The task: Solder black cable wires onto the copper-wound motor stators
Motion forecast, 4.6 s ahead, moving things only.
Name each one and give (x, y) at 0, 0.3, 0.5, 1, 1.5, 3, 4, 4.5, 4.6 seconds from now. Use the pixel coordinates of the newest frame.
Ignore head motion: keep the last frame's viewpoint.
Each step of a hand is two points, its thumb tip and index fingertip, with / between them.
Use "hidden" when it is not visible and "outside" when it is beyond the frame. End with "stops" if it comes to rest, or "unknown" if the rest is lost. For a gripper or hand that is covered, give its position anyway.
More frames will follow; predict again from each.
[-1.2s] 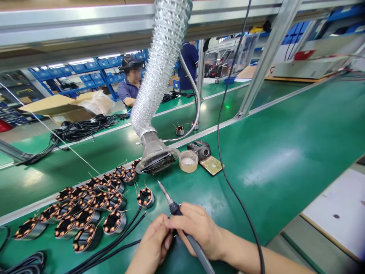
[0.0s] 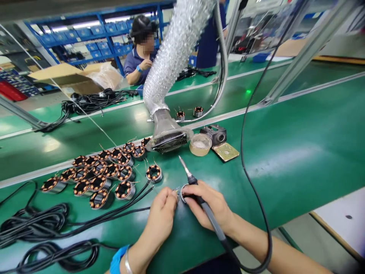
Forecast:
soldering iron: (205, 205) (232, 218) (221, 218) (206, 205) (251, 214) (247, 230) (230, 168) (200, 200) (201, 199)
black power cable: (63, 255) (60, 258) (62, 257) (64, 257) (65, 256) (65, 255) (67, 255) (69, 251) (69, 250)
right hand: (191, 198)/(184, 192) (209, 205)/(203, 189) (199, 203)/(193, 196) (191, 195)/(182, 191) (223, 205)/(215, 198) (220, 219)/(211, 209) (219, 162)/(216, 150) (190, 211)/(187, 190) (193, 203)/(189, 189)

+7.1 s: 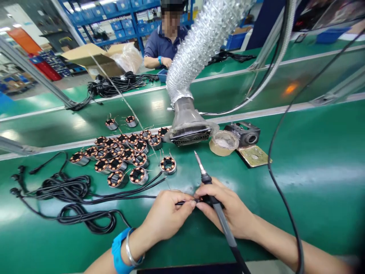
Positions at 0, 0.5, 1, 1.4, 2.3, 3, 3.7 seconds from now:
soldering iron: (218, 211) (214, 215) (236, 204) (222, 190) (219, 189) (224, 194) (223, 196)
copper-wound motor stator: (205, 199) (201, 208) (215, 223) stops
copper-wound motor stator: (168, 165) (168, 165) (171, 166) (184, 174) (205, 184) stops
black power cable: (88, 218) (86, 221) (88, 234) stops
black power cable: (63, 190) (63, 190) (63, 190) (63, 190) hidden (64, 191) (71, 191)
left hand: (194, 202)/(200, 210) (191, 214)/(196, 229) (165, 165)/(169, 168) (175, 171)/(180, 169) (199, 174)/(182, 181) (196, 187)/(191, 190) (197, 181)/(190, 185)
right hand: (202, 203)/(198, 196) (201, 202)/(196, 202) (213, 200)/(215, 192) (200, 189)/(208, 176) (204, 197)/(205, 175) (207, 196)/(209, 176) (207, 196)/(207, 178)

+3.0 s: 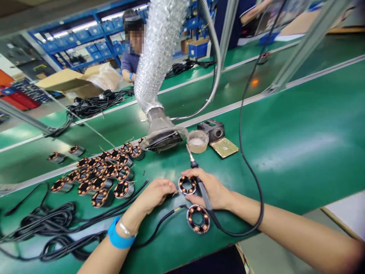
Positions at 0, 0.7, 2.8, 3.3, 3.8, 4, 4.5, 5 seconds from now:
soldering iron: (202, 190) (202, 192) hidden hidden (198, 192) (199, 192) (197, 195) (196, 193)
black power cable: (40, 225) (46, 224) hidden hidden outside (72, 244) (75, 241) (76, 240)

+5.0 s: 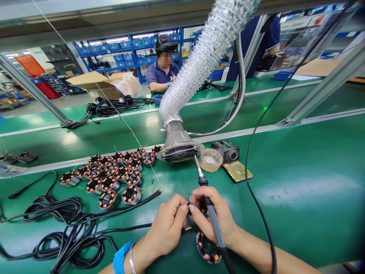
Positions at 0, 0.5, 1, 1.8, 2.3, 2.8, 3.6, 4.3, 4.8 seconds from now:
soldering iron: (212, 213) (212, 216) (213, 216) (215, 212) (230, 227) (231, 245) (209, 213) (236, 216) (248, 203)
copper-wound motor stator: (200, 206) (201, 208) (202, 206) (199, 203) (199, 204) (200, 203) (192, 206) (199, 201) (198, 200)
black power cable: (77, 237) (77, 238) (80, 241) (77, 240) (85, 235) (84, 234) (72, 243) (81, 230) (81, 230)
left hand: (188, 205)/(187, 216) (180, 196)/(183, 208) (188, 199)/(182, 211) (183, 200)/(182, 208) (194, 224)/(191, 229) (196, 225)/(193, 235) (183, 202)/(183, 220) (177, 191)/(177, 195) (177, 193)/(178, 199)
right hand: (194, 206)/(195, 195) (192, 205)/(193, 195) (192, 208)/(195, 196) (195, 203)/(196, 194) (209, 218)/(205, 211) (209, 228)/(207, 226) (193, 200)/(188, 199) (216, 200)/(213, 179) (216, 193)/(212, 191)

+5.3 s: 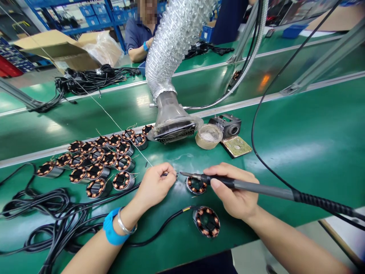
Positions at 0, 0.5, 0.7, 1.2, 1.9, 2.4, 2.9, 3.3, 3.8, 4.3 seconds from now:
soldering iron: (246, 186) (241, 208) (240, 210) (247, 207) (214, 193) (209, 197) (209, 189) (229, 196) (256, 194) (258, 199)
left hand: (172, 175)/(172, 181) (173, 176)/(172, 182) (172, 176)/(172, 182) (173, 176)/(173, 182) (175, 175)/(173, 184) (179, 176)/(174, 185) (176, 177)/(173, 185) (177, 178)/(177, 187) stops
right hand: (212, 178)/(207, 174) (210, 195)/(202, 188) (210, 196)/(201, 189) (215, 192)/(208, 184) (194, 176)/(186, 175) (195, 181)/(183, 182) (193, 178)/(184, 172) (206, 180)/(196, 172) (225, 186)/(218, 179) (225, 189)/(218, 183)

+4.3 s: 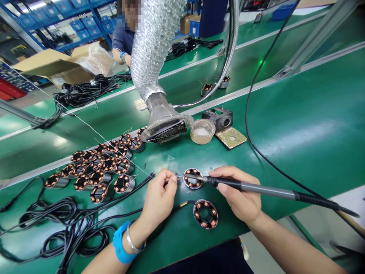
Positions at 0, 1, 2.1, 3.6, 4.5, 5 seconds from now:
soldering iron: (250, 187) (246, 209) (232, 201) (211, 194) (255, 197) (250, 219)
right hand: (218, 182)/(212, 177) (217, 199)/(206, 190) (207, 185)/(201, 178) (193, 181)/(185, 178) (222, 190)/(216, 184) (217, 206)/(207, 197)

